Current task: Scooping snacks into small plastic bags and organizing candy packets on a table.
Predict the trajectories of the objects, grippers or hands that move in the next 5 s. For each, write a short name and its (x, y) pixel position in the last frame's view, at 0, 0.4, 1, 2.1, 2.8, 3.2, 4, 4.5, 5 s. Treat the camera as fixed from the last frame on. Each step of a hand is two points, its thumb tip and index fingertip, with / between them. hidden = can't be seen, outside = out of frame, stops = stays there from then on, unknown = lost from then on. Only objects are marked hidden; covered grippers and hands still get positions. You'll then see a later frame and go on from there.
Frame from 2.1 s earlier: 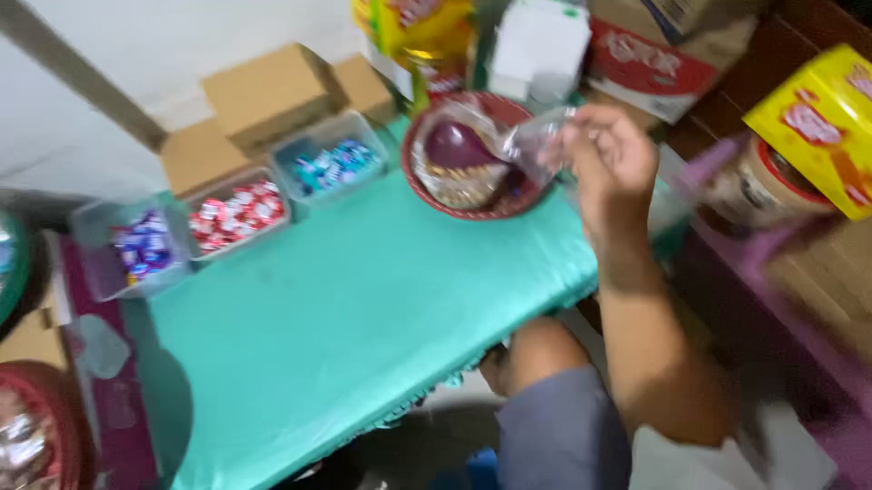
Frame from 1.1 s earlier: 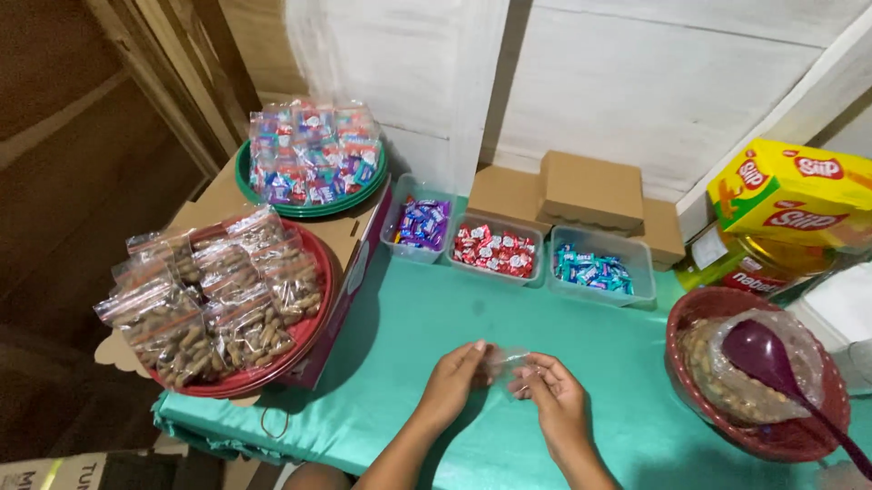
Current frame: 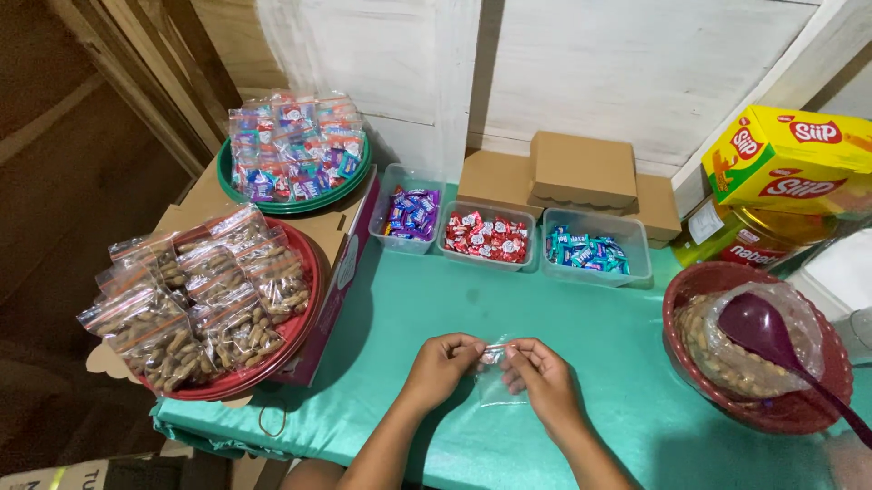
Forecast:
small clear zip bag: (496, 370) (501, 367) (495, 373) (493, 375) (494, 379) (497, 370) (514, 372) (515, 369) (501, 364)
left hand: (482, 345)/(488, 354) (483, 345)/(476, 335) (496, 359)/(496, 362) (486, 350)/(493, 358) (493, 359)/(495, 360) (486, 346)/(486, 351) (501, 361)/(509, 342) (500, 361)/(506, 360) (490, 353)/(488, 343)

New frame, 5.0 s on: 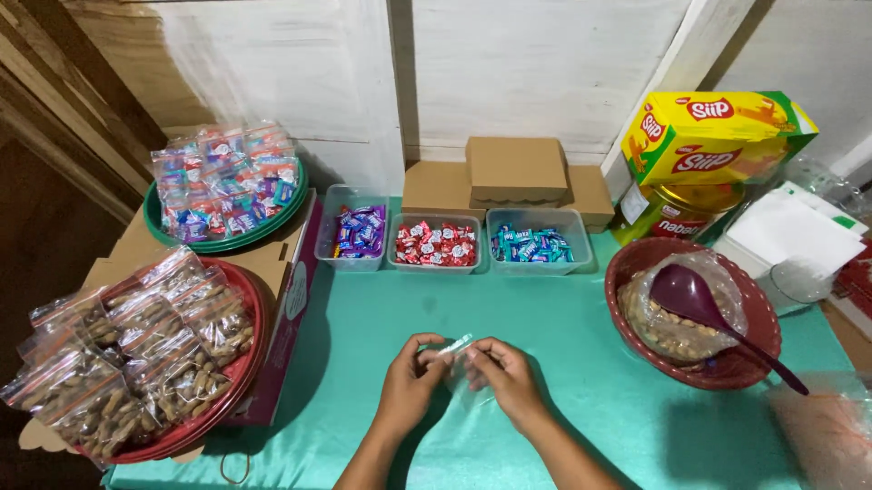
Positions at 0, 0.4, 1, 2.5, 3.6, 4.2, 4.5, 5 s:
left hand: (449, 358)/(447, 349) (450, 358)/(449, 345) (454, 360)/(459, 364) (456, 369)/(449, 371) (451, 366)/(453, 361) (448, 362)/(443, 370) (448, 365)/(441, 368) (446, 364)/(436, 373)

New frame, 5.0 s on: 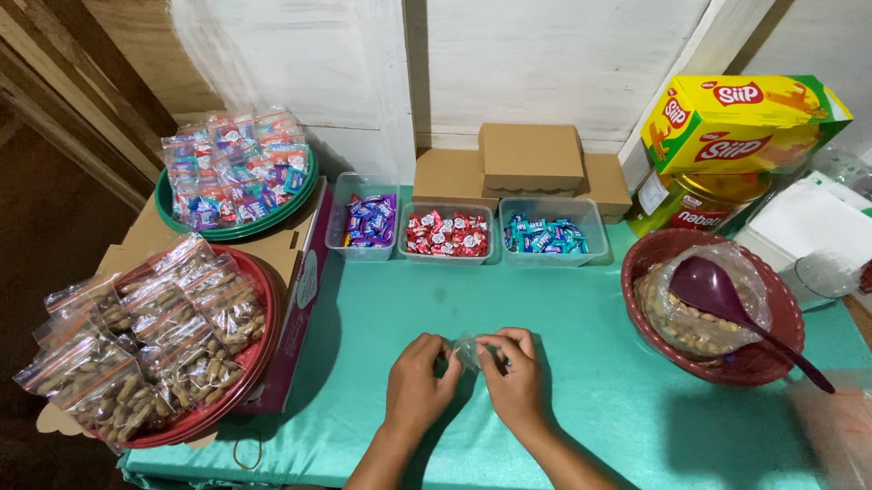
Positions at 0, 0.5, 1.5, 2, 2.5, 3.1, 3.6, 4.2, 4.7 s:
left hand: (456, 356)/(447, 365) (464, 356)/(455, 364) (463, 351)/(462, 346) (455, 345)/(460, 330) (452, 343)/(457, 329) (433, 330)/(439, 317) (476, 380)/(472, 333) (467, 364)/(459, 337) (466, 361)/(459, 337)
right hand: (481, 349)/(476, 342) (472, 359)/(464, 350) (468, 361)/(465, 358) (470, 356)/(472, 354) (478, 346)/(474, 347) (475, 353)/(473, 335) (469, 365)/(470, 352) (475, 362)/(465, 353) (474, 358)/(465, 353)

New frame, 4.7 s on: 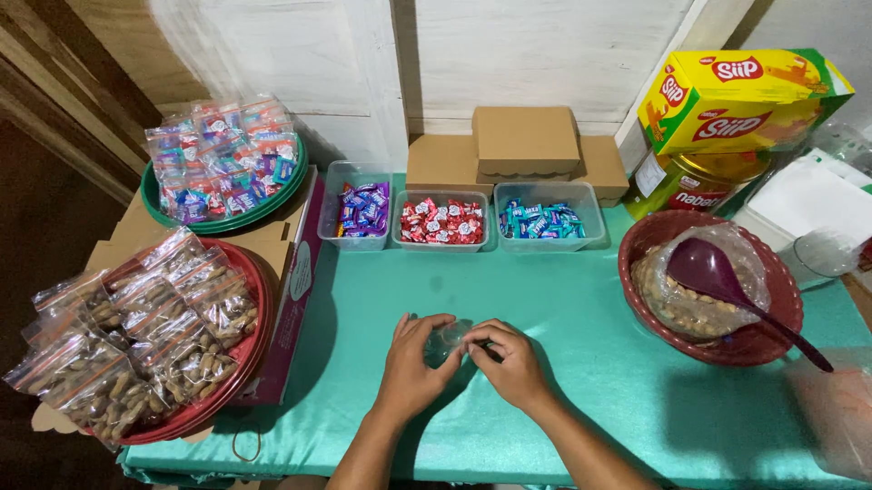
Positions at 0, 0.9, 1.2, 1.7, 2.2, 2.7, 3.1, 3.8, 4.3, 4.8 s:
small clear zip bag: (450, 342) (429, 328) (424, 333) (437, 341) (441, 341) (447, 341) (451, 342) stops
left hand: (462, 349)/(455, 324) (437, 330)/(427, 308) (431, 325)/(422, 310) (443, 338)/(435, 319) (448, 339)/(438, 321) (456, 344)/(445, 323) stops
right hand: (470, 345)/(462, 341) (779, 288)/(797, 276) (752, 311)/(769, 301) (769, 312)/(747, 299) (765, 308)/(748, 294) (764, 305)/(740, 294) (763, 300)/(744, 290) (757, 296)/(737, 289) (761, 295)/(744, 297) (763, 295)/(745, 300)

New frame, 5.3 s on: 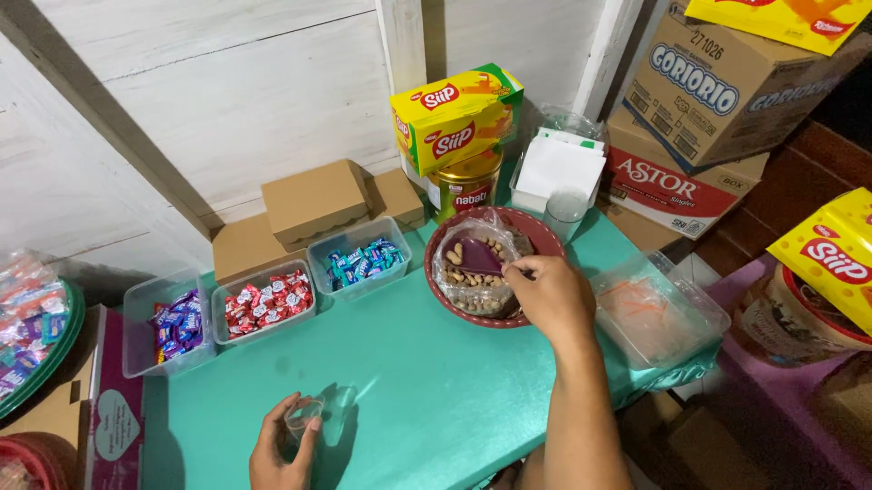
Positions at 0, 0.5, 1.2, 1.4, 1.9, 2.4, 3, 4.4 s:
small clear zip bag: (307, 414) (306, 410) (299, 404) (288, 406) (275, 403) (264, 408) (259, 411) (268, 415)
purple plastic spoon: (482, 259) (481, 257) (392, 290) (339, 333) (299, 370) (288, 376) (277, 384) (483, 265)
spoonful of peanuts: (455, 253) (457, 253) (371, 289) (319, 337) (276, 377) (262, 392) hidden (281, 425)
left hand: (316, 420)/(299, 397) (315, 417)/(297, 395) (309, 418)/(275, 390) (302, 416)/(267, 389) (294, 414)/(260, 390) (284, 412)/(249, 390) (275, 413)/(243, 390) (270, 414)/(247, 396)
right hand: (507, 269)/(507, 275) (507, 267)/(512, 280) (428, 297)/(441, 309) (373, 336)/(391, 344) (334, 375)/(349, 374) (326, 385)/(332, 375) (315, 392)/(318, 381) (525, 278)/(510, 272)

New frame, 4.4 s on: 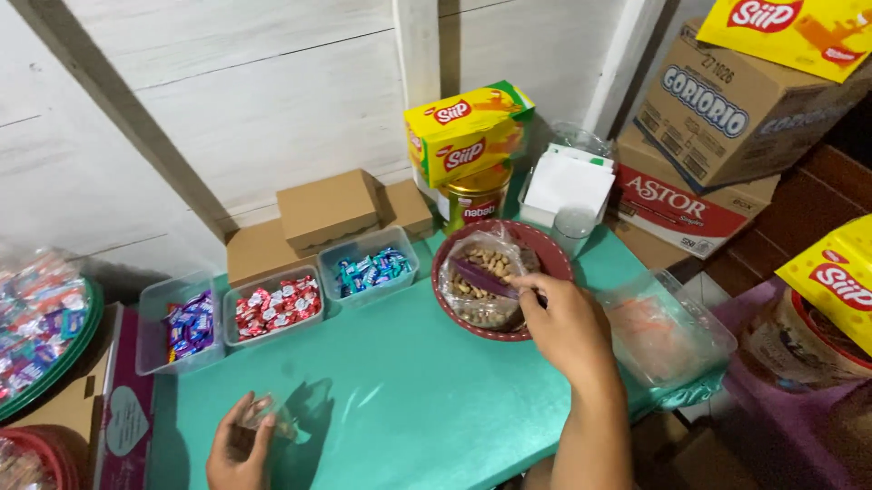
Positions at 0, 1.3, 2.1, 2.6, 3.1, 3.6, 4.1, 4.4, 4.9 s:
small clear zip bag: (270, 416) (276, 420) (277, 421) (277, 421) (280, 419) (280, 421) (298, 412) (297, 414) (280, 419)
purple plastic spoon: (484, 278) (501, 274) (500, 276) (500, 277) (498, 273) (496, 272) (481, 269) (414, 296) (308, 372)
spoonful of peanuts: hidden (496, 258) (498, 261) (492, 265) (487, 268) (485, 268) (467, 265) (400, 294) (296, 373)
left hand: (271, 416)/(250, 396) (279, 421)/(259, 400) (281, 420)/(262, 401) (280, 421)/(261, 402) (282, 419)/(262, 401) (286, 421)/(264, 400) (302, 425)/(276, 400) (304, 426)/(274, 401) (300, 424)/(267, 398)
right hand: (524, 292)/(511, 285) (532, 290)/(527, 290) (533, 289)/(526, 291) (534, 291)/(526, 294) (529, 281)/(528, 300) (527, 283)/(529, 298) (514, 281)/(530, 291) (449, 304)/(461, 311) (347, 376)/(358, 376)

